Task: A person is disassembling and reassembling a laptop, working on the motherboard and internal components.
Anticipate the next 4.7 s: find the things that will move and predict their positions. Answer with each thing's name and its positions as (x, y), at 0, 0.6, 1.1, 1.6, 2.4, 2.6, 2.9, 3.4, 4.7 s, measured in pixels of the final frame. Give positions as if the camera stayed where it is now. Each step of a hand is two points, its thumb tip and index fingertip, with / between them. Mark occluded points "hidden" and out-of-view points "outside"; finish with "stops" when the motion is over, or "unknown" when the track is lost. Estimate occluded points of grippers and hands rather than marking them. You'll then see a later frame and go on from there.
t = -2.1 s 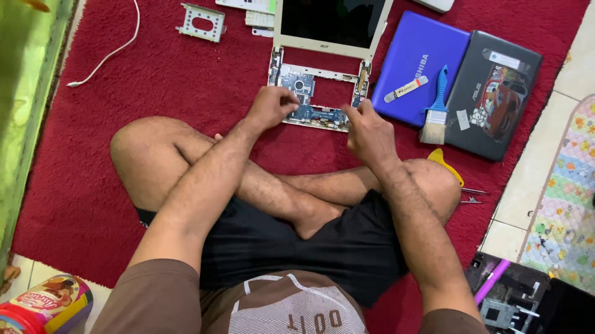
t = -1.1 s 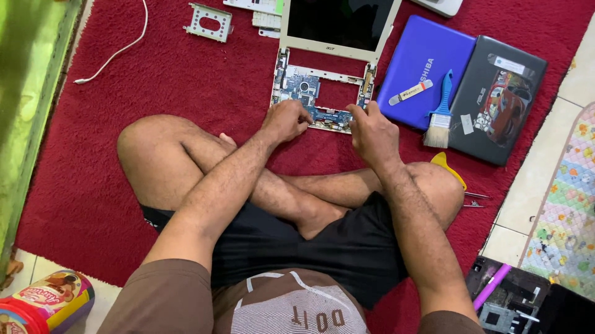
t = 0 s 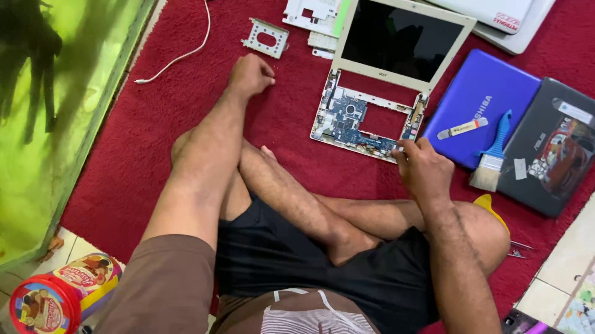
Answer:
black and silver precision screwdriver: hidden (397, 155) (402, 155) (402, 148) (382, 138) (380, 138) (380, 137) (385, 141) (310, 126)
left hand: (274, 82)/(273, 76) (271, 77)/(271, 79) (282, 84)/(283, 100) (339, 128)/(339, 128) (346, 123)/(346, 121) (347, 125)/(347, 123) (348, 126)/(347, 124) (317, 120)/(308, 114) (315, 126)/(316, 119)
right hand: (394, 149)/(400, 145) (395, 158)/(392, 132) (403, 155)/(407, 154) (400, 148)/(405, 143) (386, 139)/(389, 134) (383, 138)/(388, 133) (382, 140)/(387, 131) (385, 138)/(389, 134) (316, 134)/(318, 134)

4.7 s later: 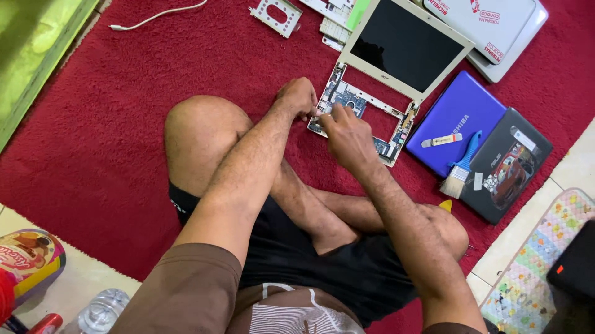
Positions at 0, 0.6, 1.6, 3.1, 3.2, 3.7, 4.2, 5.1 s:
black and silver precision screwdriver: (321, 116) (320, 114) (322, 114) (343, 119) (341, 119) (335, 120) (386, 139) (381, 148)
left hand: (316, 115)/(318, 109) (316, 127)/(315, 107) (318, 127)/(319, 107) (319, 116)/(319, 105) (315, 114)/(317, 105) (309, 113)/(316, 105) (312, 115)/(320, 103) (286, 59)/(285, 57)
right hand: (326, 125)/(328, 125) (325, 120)/(319, 107) (321, 118)/(317, 110) (327, 122)/(338, 123) (323, 122)/(338, 122) (322, 123)/(333, 124) (375, 145)/(379, 142) (376, 154)/(377, 141)

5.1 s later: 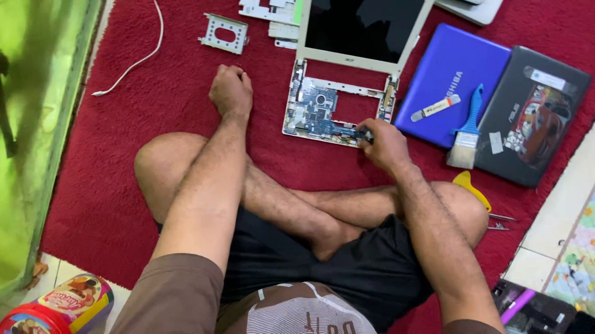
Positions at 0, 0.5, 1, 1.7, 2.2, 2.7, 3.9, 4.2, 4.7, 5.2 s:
black and silver precision screwdriver: (363, 135) (344, 134) (343, 139) (372, 120) (366, 124) (363, 125) (339, 130) (331, 128) stops
left hand: (243, 76)/(243, 74) (306, 98)/(307, 99) (327, 130)/(325, 133) (329, 128)/(329, 121) (329, 124)/(328, 119) (328, 126)/(329, 124) (320, 120)/(329, 116) (321, 120)/(330, 116) (321, 119)/(330, 115) (326, 129)/(332, 119)
right hand: (360, 144)/(358, 129) (340, 142)/(338, 135) (341, 145)/(342, 137) (376, 112)/(373, 114) (365, 121)/(364, 118) (360, 128)/(375, 118) (340, 133)/(341, 130) (335, 137)/(335, 138) (329, 141)/(333, 137) (333, 136)/(338, 132)

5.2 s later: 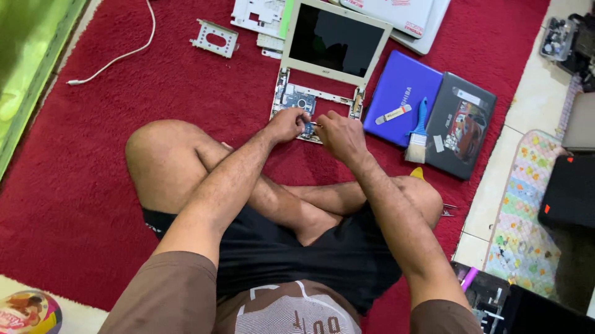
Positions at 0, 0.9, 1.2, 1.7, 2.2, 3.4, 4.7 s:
black and silver precision screwdriver: (315, 124) (312, 119) (317, 113) (311, 123) (326, 124) (326, 132) (328, 132)
left hand: (304, 131)/(310, 123) (302, 134)/(307, 124) (303, 135)/(304, 130) (298, 134)/(299, 130) (298, 136)/(305, 125) (310, 137)/(313, 127) (311, 138)/(314, 139)
right hand: (317, 130)/(321, 126) (316, 129)/(314, 122) (313, 131)/(309, 120) (314, 133)/(306, 121) (317, 134)/(319, 106) (320, 139)/(322, 136) (325, 141)/(324, 136)

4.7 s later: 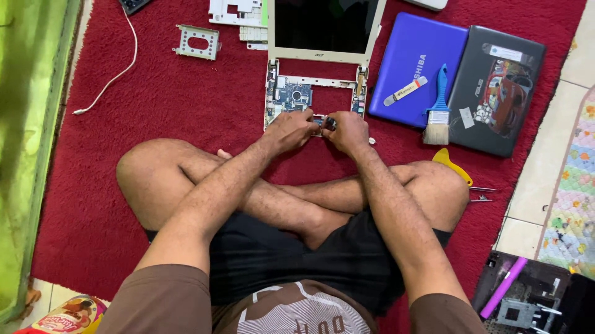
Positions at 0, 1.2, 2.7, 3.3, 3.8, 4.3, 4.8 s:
black and silver precision screwdriver: (329, 123) (314, 155) (332, 161) stops
white and green laptop top case: (239, 11) (239, 11) outside (286, 76) (154, 41) (175, 65) (178, 68)
left hand: (310, 133)/(314, 133) (295, 109)/(295, 94) outside (231, 65)/(232, 63) (173, 88)/(185, 84) (159, 112)/(159, 106) (289, 118)/(273, 87)
right hand: (326, 133)/(325, 127) (317, 158)/(315, 146) (331, 129)/(330, 124) (385, 91)/(359, 101) (345, 126)/(350, 112) (346, 124)/(350, 113) (359, 125)/(361, 112)

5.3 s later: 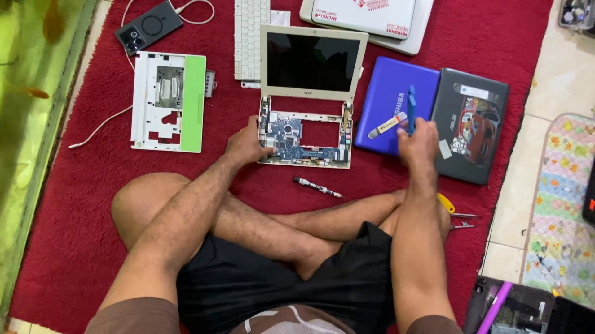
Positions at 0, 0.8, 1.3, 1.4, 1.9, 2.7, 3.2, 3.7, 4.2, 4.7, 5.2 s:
blue-handled paintbrush: (411, 119) (358, 96) (286, 78) (265, 99) (266, 87) (270, 107) (278, 140) (271, 95) (299, 107) (342, 97) (331, 141)
left hand: (274, 151)/(259, 119) (276, 149)/(278, 115) (273, 150)/(261, 110) (274, 152)/(258, 111) (275, 152)/(259, 115) (273, 153)/(259, 116) (267, 147)/(265, 115) (265, 147)/(262, 116) (266, 148)/(266, 117) (263, 144)/(276, 124) (260, 145)/(277, 123)
right hand: (395, 133)/(406, 127) (351, 102)/(356, 93) (281, 85)/(281, 65) (266, 109)/(257, 93) (263, 91)/(261, 78) (266, 112)/(261, 106) (274, 146)/(267, 136) (269, 97)/(261, 90) (297, 110)/(296, 105) (336, 103)/(328, 94) (323, 149)/(317, 138)

